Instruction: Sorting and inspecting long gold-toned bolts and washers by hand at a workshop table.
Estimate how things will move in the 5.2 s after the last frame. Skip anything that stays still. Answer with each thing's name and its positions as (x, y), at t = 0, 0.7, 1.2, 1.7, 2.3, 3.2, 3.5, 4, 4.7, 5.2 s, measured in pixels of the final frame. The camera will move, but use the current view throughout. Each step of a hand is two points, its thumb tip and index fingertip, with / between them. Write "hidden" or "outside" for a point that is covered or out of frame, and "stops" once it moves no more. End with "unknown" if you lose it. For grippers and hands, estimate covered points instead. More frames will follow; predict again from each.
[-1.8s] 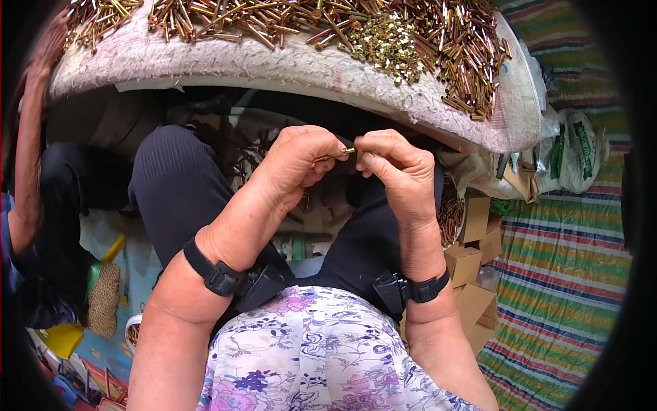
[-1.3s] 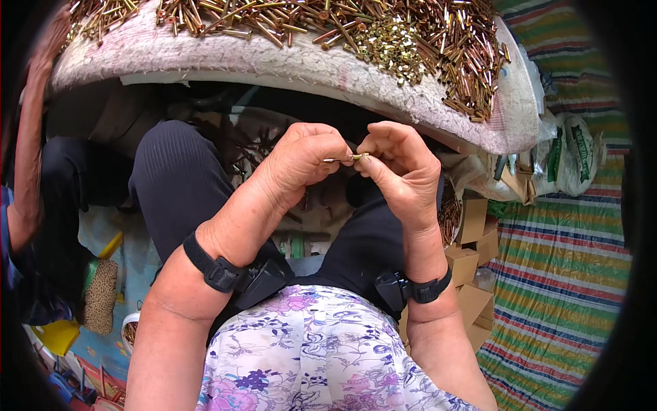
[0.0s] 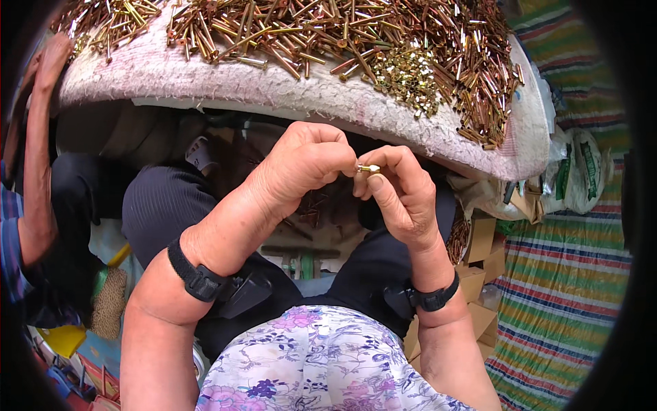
long gold bolt: hidden hidden hidden hidden hidden hidden hidden (395, 178) (396, 161) (365, 172)
gold anchor sleeve: hidden hidden hidden hidden hidden hidden hidden hidden (413, 160) (378, 172)
left hand: (351, 160)/(349, 168) (357, 163)/(352, 172) (350, 161)/(345, 171) (352, 156)/(344, 166) (349, 157)/(345, 167) (353, 154)/(346, 135) (350, 134)/(350, 126) (387, 180)/(376, 199) (388, 155)/(372, 179) (362, 131)/(372, 170)
right hand: (366, 175)/(368, 165) (375, 164)/(375, 179) (373, 150)/(369, 172) (367, 157)/(369, 167) (371, 149)/(368, 165) (369, 71)/(378, 73) (399, 76)/(405, 77) (456, 152)/(457, 144) (416, 164)/(418, 156) (382, 165)/(390, 151)

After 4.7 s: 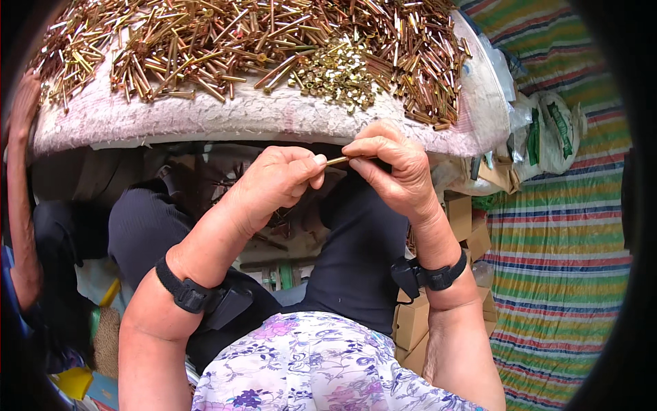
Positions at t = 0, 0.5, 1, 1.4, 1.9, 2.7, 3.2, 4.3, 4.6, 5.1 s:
long gold bolt: (333, 162) (305, 179) (323, 150) (327, 155) (319, 160) (315, 157) (313, 161) (329, 171) (323, 170) (304, 172)
gold anchor sleeve: (351, 157) (314, 176) (325, 149) (330, 154) (322, 160) (317, 156) (315, 161) (331, 170) (326, 170) (307, 172)
small gold cone nut: hidden hidden hidden (345, 150) (337, 156) (331, 154) (330, 156) (341, 169) (334, 168) (315, 171)
left hand: (323, 158)/(311, 184) (294, 139)/(311, 175) (312, 140)/(304, 173) (316, 143)/(309, 175) (315, 149)/(306, 180) (308, 146)/(299, 177) (305, 149)/(299, 182) (318, 160)/(307, 186) (315, 160)/(302, 186) (294, 163)/(285, 188)
right hand: (356, 161)/(355, 153) (316, 169)/(320, 154) (383, 89)/(385, 88) (350, 156)/(348, 138) (342, 151)/(348, 123) (335, 161)/(330, 146) (331, 159)/(338, 137) (337, 156)/(340, 173) (331, 160)/(334, 178) (313, 155)/(320, 177)

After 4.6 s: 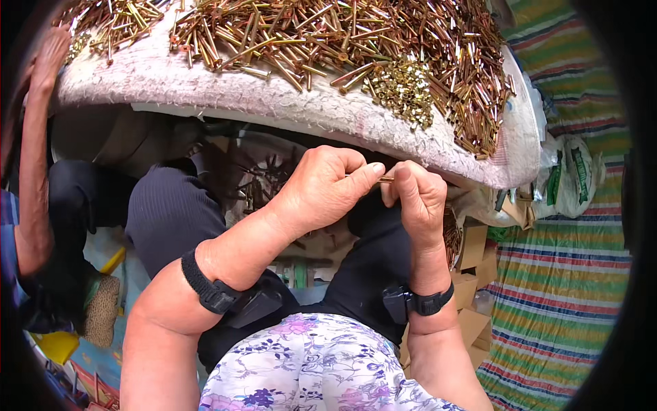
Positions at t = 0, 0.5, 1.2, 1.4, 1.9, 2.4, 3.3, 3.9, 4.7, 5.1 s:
long gold bolt: (384, 179) (366, 177) hidden hidden hidden hidden hidden hidden hidden hidden
gold anchor sleeve: (386, 179) (368, 177) hidden hidden hidden hidden hidden hidden hidden hidden
small gold cone nut: (394, 179) (376, 178) hidden hidden hidden hidden hidden hidden hidden hidden
long gold bolt: (255, 73) (255, 73) (282, 93) (310, 125) (388, 171) (393, 169) (375, 171) (381, 164) (375, 171) (374, 177)
gold anchor sleeve: hidden hidden hidden hidden (454, 137) (427, 147) (377, 168) (383, 161) (378, 170) (376, 176)
small gold cone nut: hidden hidden hidden hidden hidden hidden (407, 119) (411, 159) (393, 168) (389, 173)
left hand: (379, 168)/(359, 190) (359, 166)/(342, 189) (283, 112)/(301, 121) (316, 132)/(329, 141) (383, 179)/(384, 185) (384, 178)/(385, 180) (367, 181)/(369, 177) (372, 173)/(371, 171) (363, 174)/(366, 165) (360, 183)/(362, 174)
right hand: (395, 170)/(391, 188) (380, 162)/(378, 184) (304, 107)/(317, 110) (328, 153)/(338, 154) (458, 142)/(460, 138) (446, 144)/(452, 130) (403, 123)/(415, 129) (414, 160)/(405, 151) (395, 170)/(395, 162) (390, 170)/(398, 181)

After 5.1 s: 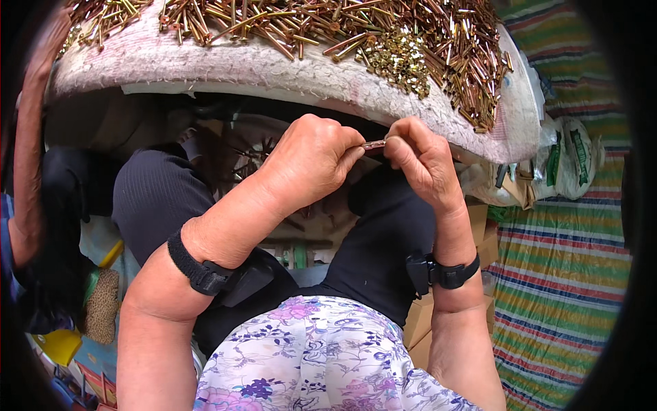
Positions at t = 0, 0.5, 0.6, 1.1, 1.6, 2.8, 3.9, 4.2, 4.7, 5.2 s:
long gold bolt: hidden hidden hidden hidden hidden (339, 52) (376, 134) (383, 152) (381, 127) (381, 127)
gold anchor sleeve: hidden hidden hidden hidden hidden (453, 88) (396, 138) (387, 153) (384, 126) (384, 127)
left hand: (357, 152)/(358, 144) (351, 151)/(353, 143) (350, 154)/(352, 144) (349, 154)/(350, 146) (355, 157)/(357, 149) (330, 59)/(315, 57) (355, 133)/(347, 130) (365, 153)/(359, 153) (361, 127)/(354, 133) unknown
right hand: (387, 138)/(396, 151) (382, 131)/(386, 152) (379, 133)/(384, 154) (383, 138)/(385, 150) (378, 148)/(384, 153) (452, 88)/(455, 90) (418, 136)/(416, 138) (414, 127)/(409, 129) (418, 97)/(423, 102) (421, 127)/(414, 118)

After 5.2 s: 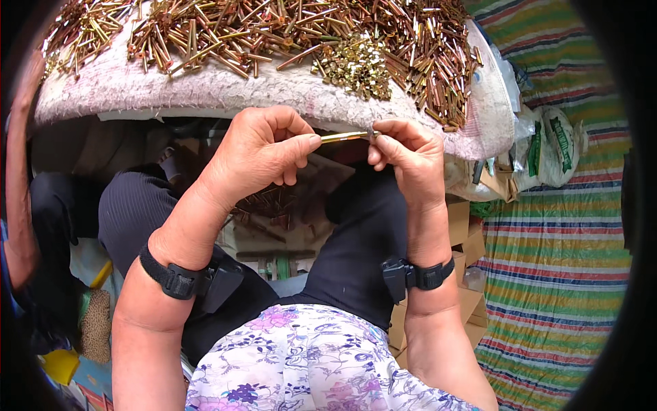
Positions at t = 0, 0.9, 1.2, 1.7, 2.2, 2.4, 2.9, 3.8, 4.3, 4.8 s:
long gold bolt: (339, 138) (339, 140) (339, 144) (338, 145) (339, 157) (336, 158) (332, 166) hidden hidden hidden
gold anchor sleeve: (342, 137) (342, 140) (342, 144) (341, 145) (342, 157) (339, 158) (336, 167) hidden hidden hidden
small gold cone nut: (374, 134) (371, 138) (372, 142) (370, 142) (368, 157) (364, 160) (358, 168) hidden hidden hidden
long gold bolt: hidden hidden hidden hidden hidden hidden hidden (186, 63) (331, 142) (333, 148)
gold anchor sleeve: hidden hidden hidden hidden hidden hidden hidden (439, 115) (434, 113) (374, 142)
right hand: (382, 133)/(374, 125) (379, 140)/(373, 128) (373, 144)/(383, 107) (375, 140)/(367, 131) (366, 147)/(358, 155) (368, 153)/(360, 159) (354, 164)/(351, 174) (377, 156)/(380, 161) (433, 120)/(438, 118) (391, 146)/(388, 135)

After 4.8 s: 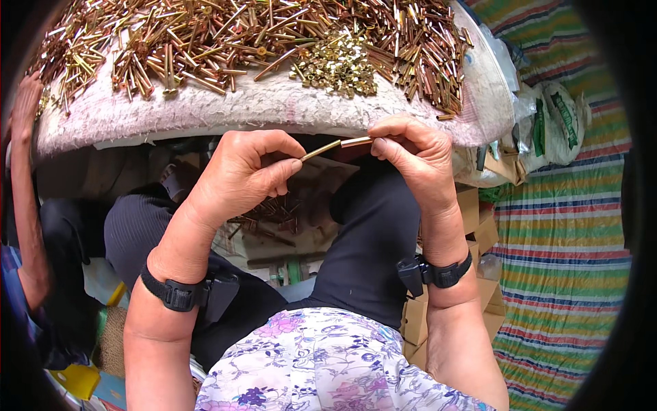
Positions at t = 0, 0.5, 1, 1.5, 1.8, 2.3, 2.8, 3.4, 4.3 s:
long gold bolt: (318, 152) (310, 170) (320, 151) (321, 150) (321, 153) (318, 153) (310, 155) (306, 159) hidden
gold anchor sleeve: (356, 142) (312, 167) (319, 148) (320, 148) (320, 152) (314, 152) (305, 155) (300, 162) hidden
small gold cone nut: hidden hidden (373, 80) (356, 135) (344, 143) (344, 144) (334, 146) (331, 151) hidden
left hand: (298, 166)/(300, 160) (302, 175)/(308, 163) (298, 165)/(303, 157) (302, 163)/(305, 156) (301, 165)/(303, 159) (297, 165)/(299, 160) (288, 166)/(292, 161) (285, 169)/(287, 164) (258, 76)/(250, 72)
right hand: (378, 142)/(374, 132) (327, 158)/(331, 149) (376, 83)/(377, 81) (364, 136)/(362, 126) (347, 148)/(347, 140) (342, 142)/(339, 143) (335, 137)/(338, 158) (331, 143)/(331, 157) (389, 145)/(390, 162)

